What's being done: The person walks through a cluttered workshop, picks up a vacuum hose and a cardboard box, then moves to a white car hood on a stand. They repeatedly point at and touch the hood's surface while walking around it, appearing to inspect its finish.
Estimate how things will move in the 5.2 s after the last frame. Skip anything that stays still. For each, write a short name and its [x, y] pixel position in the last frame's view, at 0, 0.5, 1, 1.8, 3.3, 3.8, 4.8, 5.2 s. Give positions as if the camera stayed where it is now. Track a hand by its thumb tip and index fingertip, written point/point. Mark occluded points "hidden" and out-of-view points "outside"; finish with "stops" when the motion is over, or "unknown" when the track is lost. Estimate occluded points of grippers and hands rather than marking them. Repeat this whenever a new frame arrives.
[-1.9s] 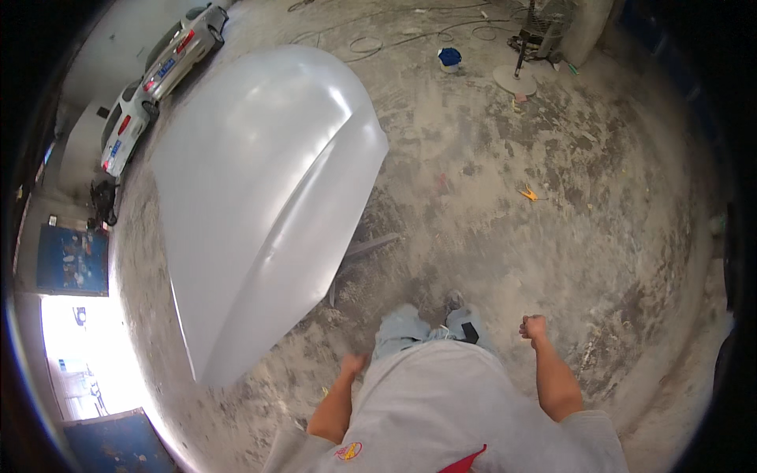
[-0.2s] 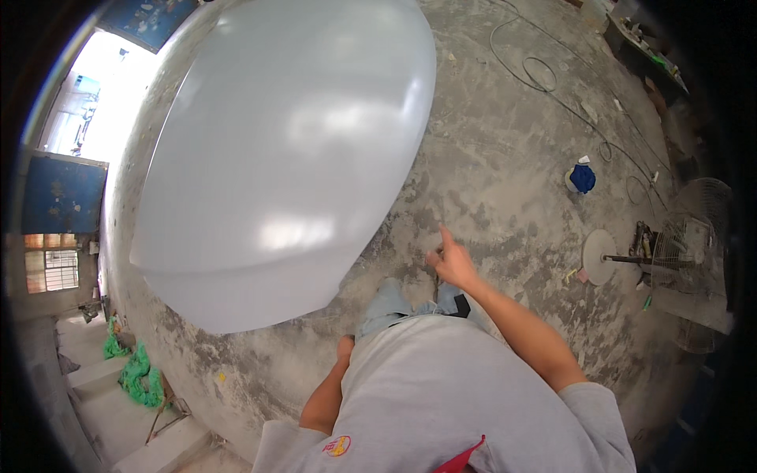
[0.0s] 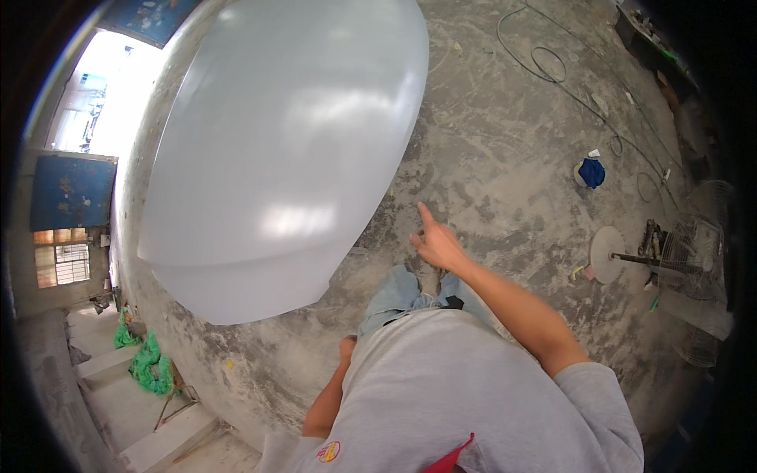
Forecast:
left hand: [361, 340]/[358, 340] [364, 326]/[361, 325] [348, 327]/[346, 327] [332, 337]/[328, 339] [378, 284]/[371, 287] [422, 241]/[416, 246] [452, 194]/[452, 203] [427, 177]/[433, 176]
right hand: [416, 237]/[427, 203] [409, 176]/[411, 137] [414, 180]/[411, 140] [401, 196]/[400, 166] [516, 273]/[520, 280] [546, 257]/[548, 264] [553, 113]/[555, 119] [536, 78]/[540, 82]

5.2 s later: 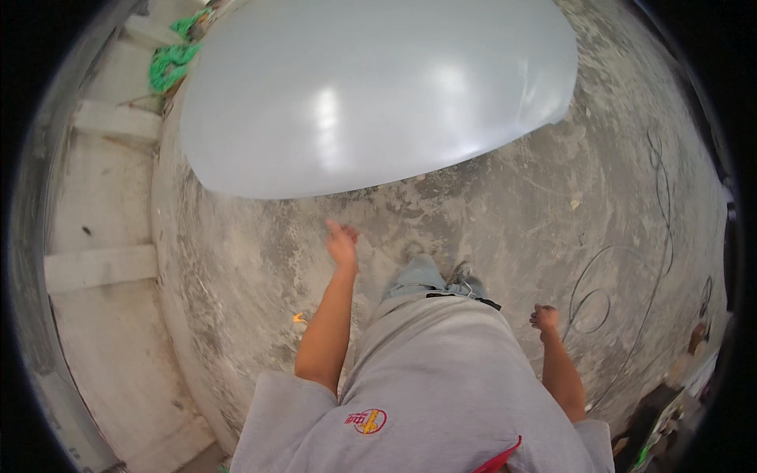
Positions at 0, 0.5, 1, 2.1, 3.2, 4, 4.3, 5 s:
left hand: [331, 220]/[348, 224] [301, 201]/[318, 198] [301, 194]/[322, 194] [303, 211]/[287, 211] [425, 239]/[417, 241] [558, 151]/[530, 139] [545, 159]/[523, 144] [536, 140]/[529, 139]
right hand: [535, 305]/[533, 310] [518, 274]/[519, 279] [524, 292]/[526, 297] [514, 292]/[514, 297] [527, 331]/[524, 337] [610, 258]/[607, 265] [615, 235]/[614, 242] [637, 200]/[640, 205]

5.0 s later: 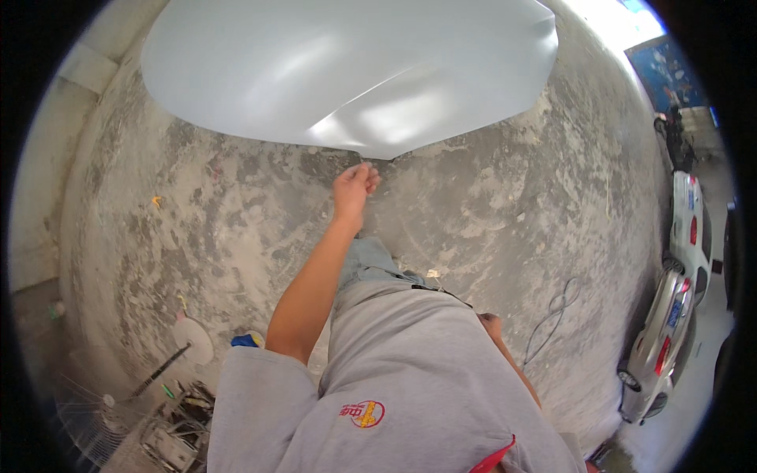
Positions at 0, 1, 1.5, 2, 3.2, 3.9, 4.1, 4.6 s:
left hand: [366, 168]/[367, 166] [366, 158]/[372, 160] [367, 159]/[372, 161] [365, 160]/[369, 161] [359, 163]/[364, 169] [362, 172]/[365, 182] [364, 165]/[367, 166] [369, 156]/[371, 159]
right hand: [476, 314]/[477, 320] [497, 284]/[499, 289] [489, 276]/[492, 283] [484, 283]/[486, 289] [459, 280]/[460, 287] [468, 287]/[471, 293] [474, 279]/[477, 285] [481, 268]/[485, 272]

